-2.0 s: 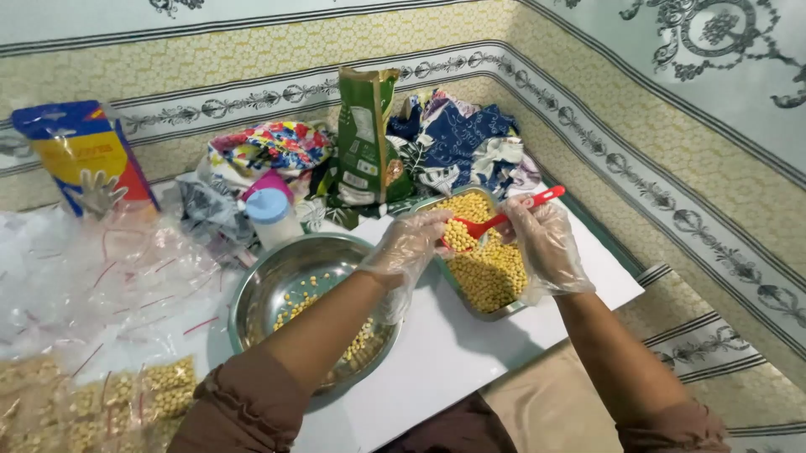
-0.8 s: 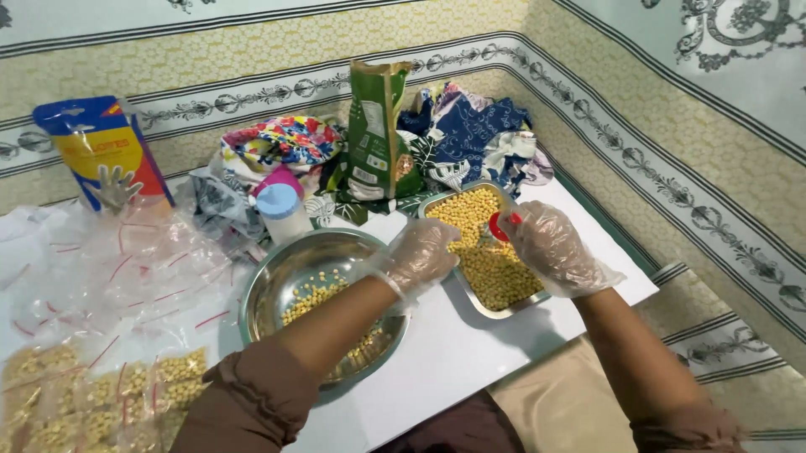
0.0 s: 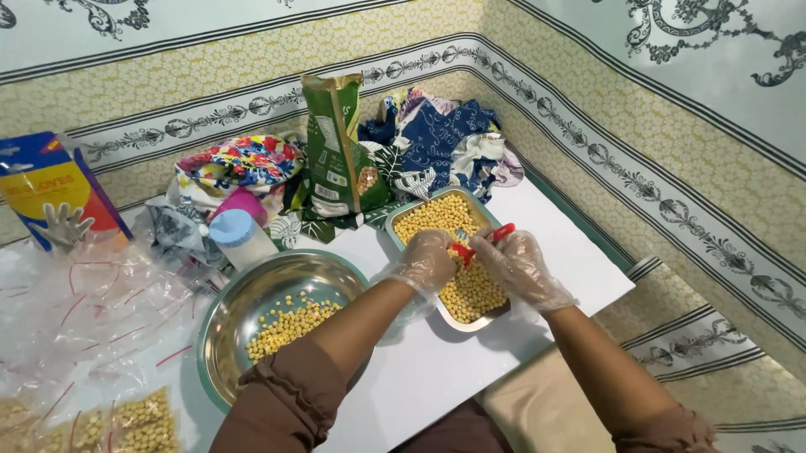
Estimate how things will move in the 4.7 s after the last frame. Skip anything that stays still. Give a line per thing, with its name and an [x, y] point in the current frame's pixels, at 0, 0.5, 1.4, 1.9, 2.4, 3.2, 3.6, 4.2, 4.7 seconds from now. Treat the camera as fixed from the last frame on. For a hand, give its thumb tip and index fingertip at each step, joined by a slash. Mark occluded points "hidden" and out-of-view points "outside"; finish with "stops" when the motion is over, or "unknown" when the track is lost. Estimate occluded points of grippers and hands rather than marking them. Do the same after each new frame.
red plastic scoop: [469, 250] [474, 241] [316, 293] [362, 265] [464, 216] [454, 232] stops
white bottle with blue cap: [242, 240] [242, 240] [242, 240] [242, 240] [242, 240] [242, 240] [241, 227] [237, 227] [262, 242]
left hand: [451, 265]/[451, 257] [453, 230]/[449, 223] [292, 292]/[296, 266] [351, 264]/[362, 255] [451, 231]/[458, 204] [312, 231]/[292, 189] [271, 231]/[238, 205] [263, 229]/[232, 200] [240, 288]/[258, 235]
right hand: [466, 240]/[472, 262] [495, 224]/[490, 232] [336, 325]/[329, 309] [375, 253]/[363, 244] [476, 253]/[462, 242] [350, 253]/[346, 237] [246, 221]/[251, 210] [245, 222]/[246, 223] [228, 226]/[257, 198]

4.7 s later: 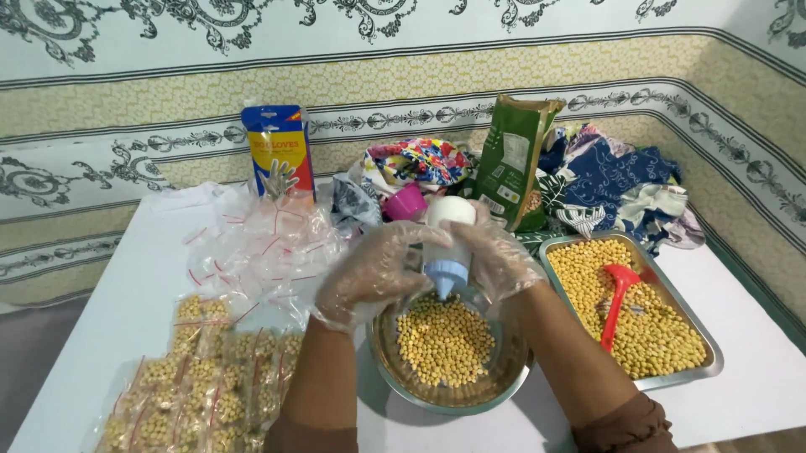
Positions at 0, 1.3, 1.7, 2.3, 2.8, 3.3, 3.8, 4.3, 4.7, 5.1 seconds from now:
white bottle with blue cap: [447, 245] [447, 236] [415, 230] [418, 224] stops
left hand: [448, 284]/[470, 240] [445, 227]/[439, 212] [440, 249]/[411, 201] [416, 239]/[402, 212] [428, 363]/[421, 326] [424, 316]/[432, 326] [429, 304]/[421, 315] [426, 344]/[426, 324] [420, 322]/[427, 334] [422, 305]/[422, 319]
right hand: [416, 222]/[436, 202] [449, 204]/[457, 211] [421, 228]/[417, 216] [427, 269]/[428, 230] [438, 381]/[422, 296] [420, 298]/[409, 293] [434, 312]/[434, 300] [437, 378]/[426, 311] [405, 292]/[400, 281] [436, 307]/[440, 313]

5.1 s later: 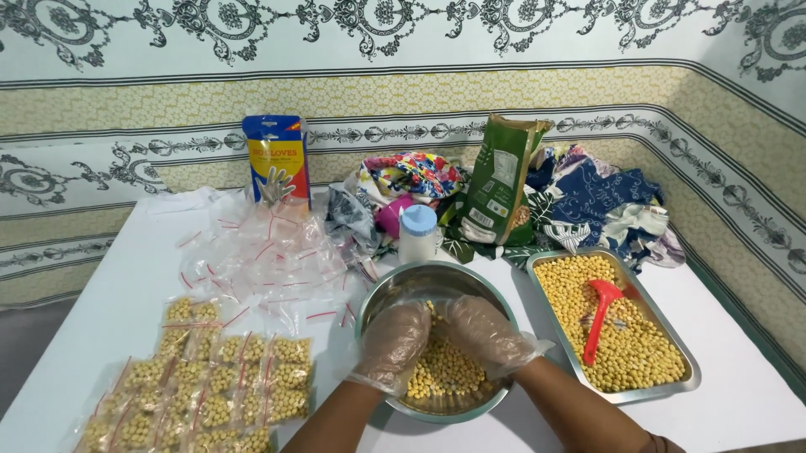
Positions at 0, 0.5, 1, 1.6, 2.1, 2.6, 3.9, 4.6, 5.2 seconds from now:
left hand: [423, 316]/[422, 330] [441, 387]/[417, 317] [415, 334]/[420, 343] [444, 351]/[427, 313] [425, 373]/[435, 342] [421, 314]/[429, 308] [415, 328]/[420, 330] [421, 377]/[420, 352] [421, 329]/[423, 317]
right hand: [437, 318]/[441, 325] [446, 396]/[426, 317] [449, 353]/[430, 336] [424, 347]/[441, 309] [429, 368]/[432, 314] [431, 320]/[431, 313] [421, 330]/[430, 327] [432, 390]/[416, 333] [447, 323]/[444, 324]

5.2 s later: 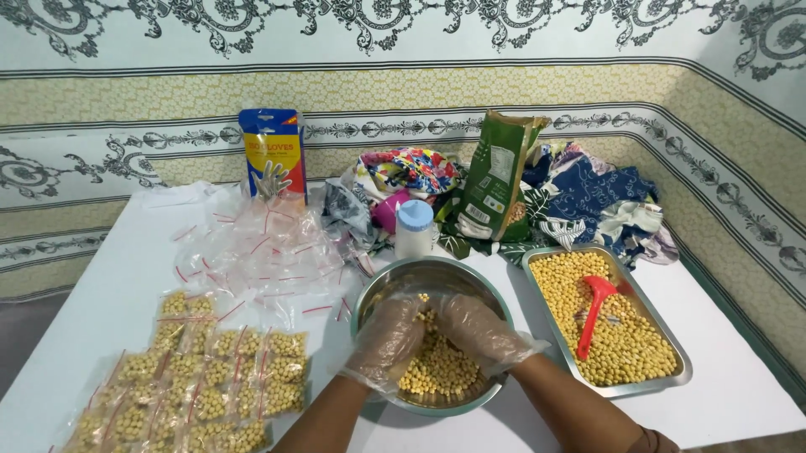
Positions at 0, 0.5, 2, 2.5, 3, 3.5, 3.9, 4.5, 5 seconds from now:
left hand: [426, 326]/[428, 314] [439, 380]/[417, 331] [436, 378]/[425, 339] [412, 313]/[419, 320] [440, 367]/[422, 306] [408, 344]/[422, 347] [417, 306]/[424, 312] [412, 349]/[415, 326] [420, 334]/[416, 324]
right hand: [452, 320]/[449, 321] [444, 337]/[435, 313] [441, 381]/[425, 315] [435, 333]/[436, 326] [456, 379]/[429, 304] [450, 347]/[445, 335] [439, 320]/[441, 316] [431, 369]/[421, 304] [445, 340]/[446, 330]

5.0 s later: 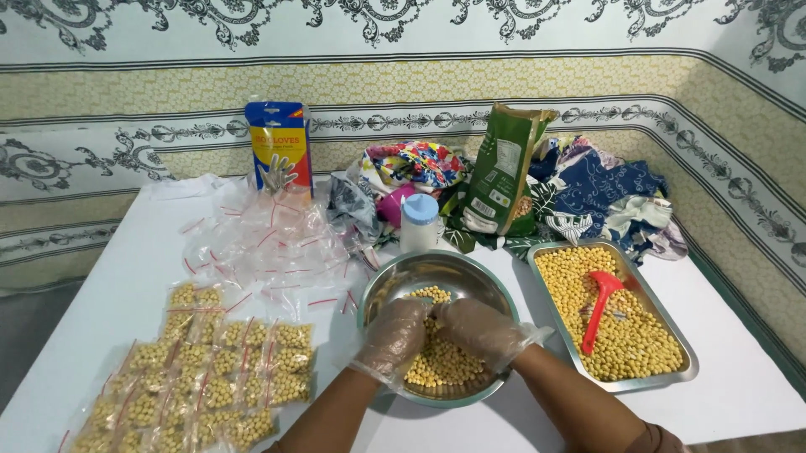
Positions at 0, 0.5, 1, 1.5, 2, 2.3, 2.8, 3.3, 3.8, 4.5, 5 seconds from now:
small clear zip bag: hidden hidden hidden hidden [335, 253] [329, 243] [406, 274] [412, 278] [405, 281] [407, 284] [410, 286]
left hand: [424, 331]/[420, 320] [448, 343]/[441, 329] [404, 314]/[399, 327] [326, 256]/[332, 238] [327, 247]/[323, 253] [330, 243]/[325, 240] [392, 273]/[392, 258] [433, 303]/[402, 252] [418, 291]/[397, 261] [411, 292]/[398, 265] [411, 296]/[411, 274]
right hand: [449, 336]/[450, 327] [470, 341]/[467, 328] [429, 333]/[437, 335] [355, 270]/[350, 261] [339, 235]/[339, 225] [331, 265]/[323, 236] [423, 281]/[417, 278] [416, 280]/[414, 263] [412, 285]/[407, 275] [414, 280]/[410, 272] [411, 287]/[407, 282]

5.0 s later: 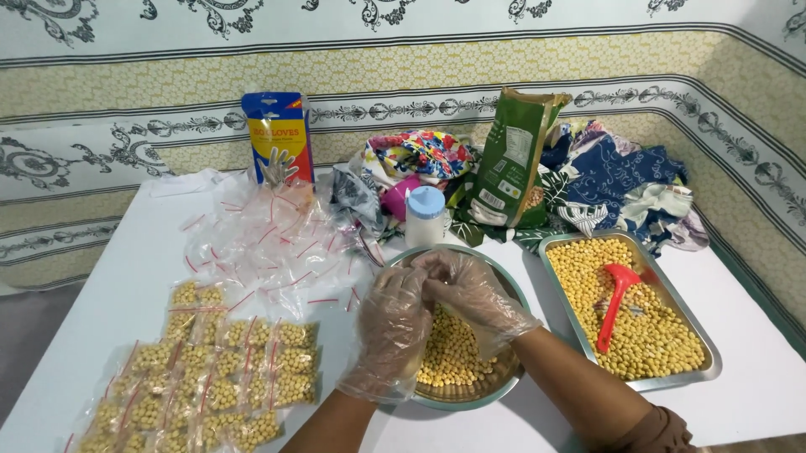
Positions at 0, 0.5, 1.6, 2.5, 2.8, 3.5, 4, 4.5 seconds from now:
small clear zip bag: [419, 279] [434, 282] [430, 302] [424, 304] [423, 300] [413, 290] [427, 299] [426, 300]
left hand: [420, 289]/[419, 266] [442, 293]/[425, 268] [463, 304]/[442, 276] [455, 301]/[439, 280] [431, 302]/[431, 278] [437, 285]/[415, 257] [444, 306]/[445, 282] [445, 308]/[441, 286]
right hand: [420, 280]/[415, 274] [435, 270]/[430, 260] [440, 285]/[427, 281] [436, 289]/[421, 288] [443, 283]/[430, 284] [475, 304]/[475, 307] [439, 285]/[434, 284] [428, 283]/[410, 278]

